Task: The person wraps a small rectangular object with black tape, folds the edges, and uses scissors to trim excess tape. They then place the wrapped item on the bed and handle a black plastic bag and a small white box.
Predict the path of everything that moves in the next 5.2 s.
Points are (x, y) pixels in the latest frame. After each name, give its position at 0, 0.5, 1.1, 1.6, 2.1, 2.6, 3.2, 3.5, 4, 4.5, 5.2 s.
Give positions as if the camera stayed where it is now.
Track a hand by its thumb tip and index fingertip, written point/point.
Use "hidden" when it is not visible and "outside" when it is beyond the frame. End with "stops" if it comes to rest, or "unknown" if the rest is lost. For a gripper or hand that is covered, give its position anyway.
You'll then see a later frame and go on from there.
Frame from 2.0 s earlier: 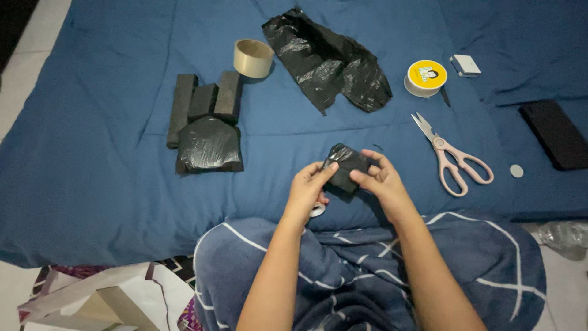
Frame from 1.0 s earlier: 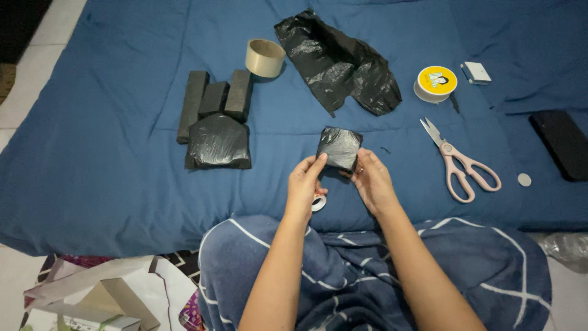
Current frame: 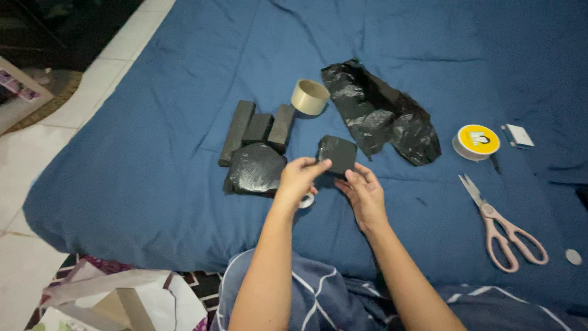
small square black-wrapped package: (336, 154) (254, 132) stops
small tape roll with white core: (306, 200) (236, 176) (342, 187) (360, 195) (437, 193) (449, 201) stops
black plastic bag sheet: (379, 114) (379, 114) (379, 114) (379, 114) (379, 114) (379, 114) (381, 138) (356, 175) (361, 194) (355, 182) (389, 192)
left hand: (329, 161)/(321, 162) (239, 136)/(233, 137) (327, 148)/(335, 143) (342, 174)/(349, 161) (334, 176)/(341, 159) (333, 170)/(331, 156) (336, 159)/(339, 166) (344, 183)/(335, 167) (332, 206)/(331, 186) (295, 146)/(283, 128) (325, 155)/(327, 152)
right hand: (351, 172)/(349, 163) (347, 173)/(340, 169) (363, 167)/(342, 167) (356, 192)/(350, 182) (417, 201)/(432, 177) (427, 160)/(446, 147) (385, 175)/(387, 169) (370, 219)/(373, 212) (420, 176)/(445, 160) (401, 206)/(407, 200) (397, 229)/(414, 240)

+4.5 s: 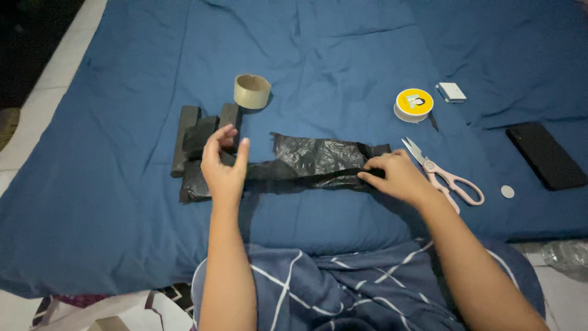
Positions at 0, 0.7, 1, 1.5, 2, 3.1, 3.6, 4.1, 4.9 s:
black plastic bag sheet: (308, 164) (344, 167) (340, 163) (327, 188) (319, 201) (328, 129) (315, 128) (357, 120) (358, 161)
small white box: (451, 92) (451, 92) (451, 92) (451, 92) (451, 92) (451, 92) (451, 93) (470, 91) (443, 88)
left hand: (246, 141)/(229, 126) (283, 144)/(283, 140) (267, 128)/(245, 117) (307, 140)/(290, 131) (280, 120)/(265, 111) (290, 151)/(280, 143) (271, 142)/(267, 141) (340, 156)/(329, 112) (317, 184)/(298, 141)
right hand: (361, 177)/(367, 171) (361, 200)/(379, 206) (357, 191)/(370, 203) (310, 233)/(324, 241) (317, 260)/(334, 268) (358, 126)/(357, 123) (430, 88)/(469, 70) (481, 70)/(476, 75) (437, 118)/(463, 104)

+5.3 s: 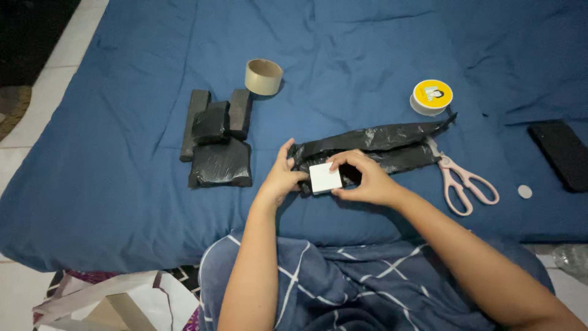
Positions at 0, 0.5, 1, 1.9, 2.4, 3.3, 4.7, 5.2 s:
black plastic bag sheet: (377, 147) (377, 150) (379, 152) (376, 148) (360, 157) (364, 152) (373, 146) (366, 150)
small white box: (324, 177) (322, 163) (318, 156) (323, 166) (317, 167) (317, 168) (314, 169) (313, 169)
left hand: (309, 175)/(293, 135) (305, 149)/(293, 136) (300, 138)/(291, 140) (317, 151)/(314, 149) (314, 154)/(298, 136) (306, 168)/(316, 163) (305, 168)/(311, 159) (281, 159)/(279, 158)
right hand: (332, 192)/(329, 167) (325, 168)/(327, 151) (319, 162)/(328, 148) (324, 171)/(333, 152) (364, 150)/(361, 130) (417, 126)/(416, 99) (325, 170)/(310, 156) (329, 171)/(331, 167)

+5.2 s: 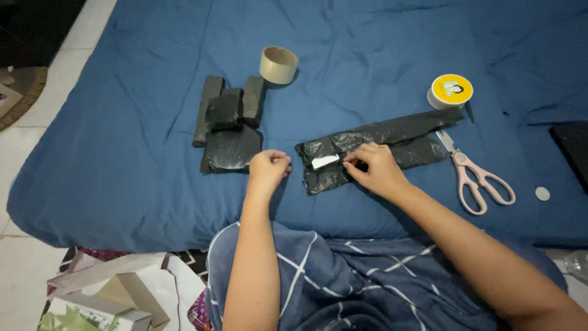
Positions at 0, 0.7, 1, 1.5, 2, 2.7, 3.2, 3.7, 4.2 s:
left hand: (292, 150)/(289, 148) (304, 163)/(305, 145) (325, 199)/(329, 160) (316, 167)/(310, 160) (308, 150)/(304, 148) (305, 151)/(301, 149) (307, 150)/(300, 147) (306, 149)/(299, 147) (300, 150)/(293, 149)
right hand: (340, 164)/(342, 159) (336, 172)/(340, 164) (345, 187)/(336, 154) (336, 163)/(333, 156) (337, 159)/(347, 147) (420, 139)/(429, 134) (420, 131)/(433, 137) (426, 93)/(436, 88) (314, 181)/(313, 145)

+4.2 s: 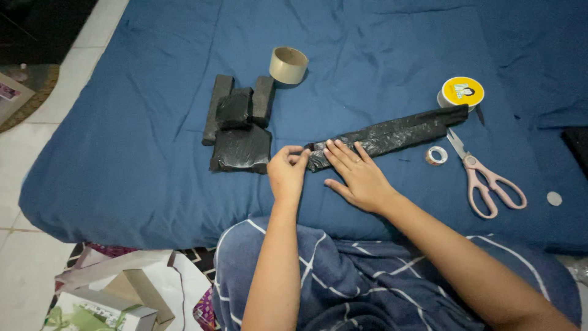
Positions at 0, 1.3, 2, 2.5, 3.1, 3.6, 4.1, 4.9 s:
small tape roll with white core: (436, 155) (436, 155) (436, 155) (436, 155) (436, 155) (436, 155) (447, 156) (382, 165)
left hand: (307, 150)/(301, 149) (327, 154)/(331, 143) (325, 157)/(327, 150) (328, 156)/(325, 149) (324, 152)/(319, 146) (323, 152)/(319, 145) (302, 142)/(296, 135) (373, 172)/(375, 156)
right hand: (322, 182)/(322, 145) (329, 174)/(327, 144) (340, 182)/(347, 145) (368, 150)/(384, 120) (333, 181)/(347, 135) (377, 145)/(410, 111) (441, 162)/(457, 153) (400, 168)/(381, 170)

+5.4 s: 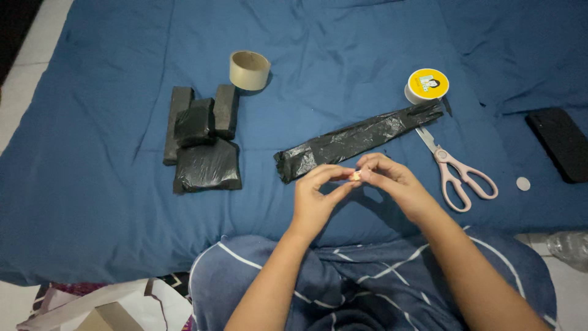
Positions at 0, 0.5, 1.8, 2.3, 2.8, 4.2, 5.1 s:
small tape roll with white core: (356, 176) (356, 178) (358, 188) stops
left hand: (353, 185)/(349, 171) (350, 180)/(354, 171) (345, 179)/(351, 183) (347, 182)/(351, 184) (349, 183)/(352, 187) (349, 191)/(348, 191) (348, 190)/(348, 190)
right hand: (368, 174)/(362, 180) (364, 181)/(360, 183) (369, 188)/(360, 190) (366, 188)/(361, 193) (365, 192)/(359, 194) stops

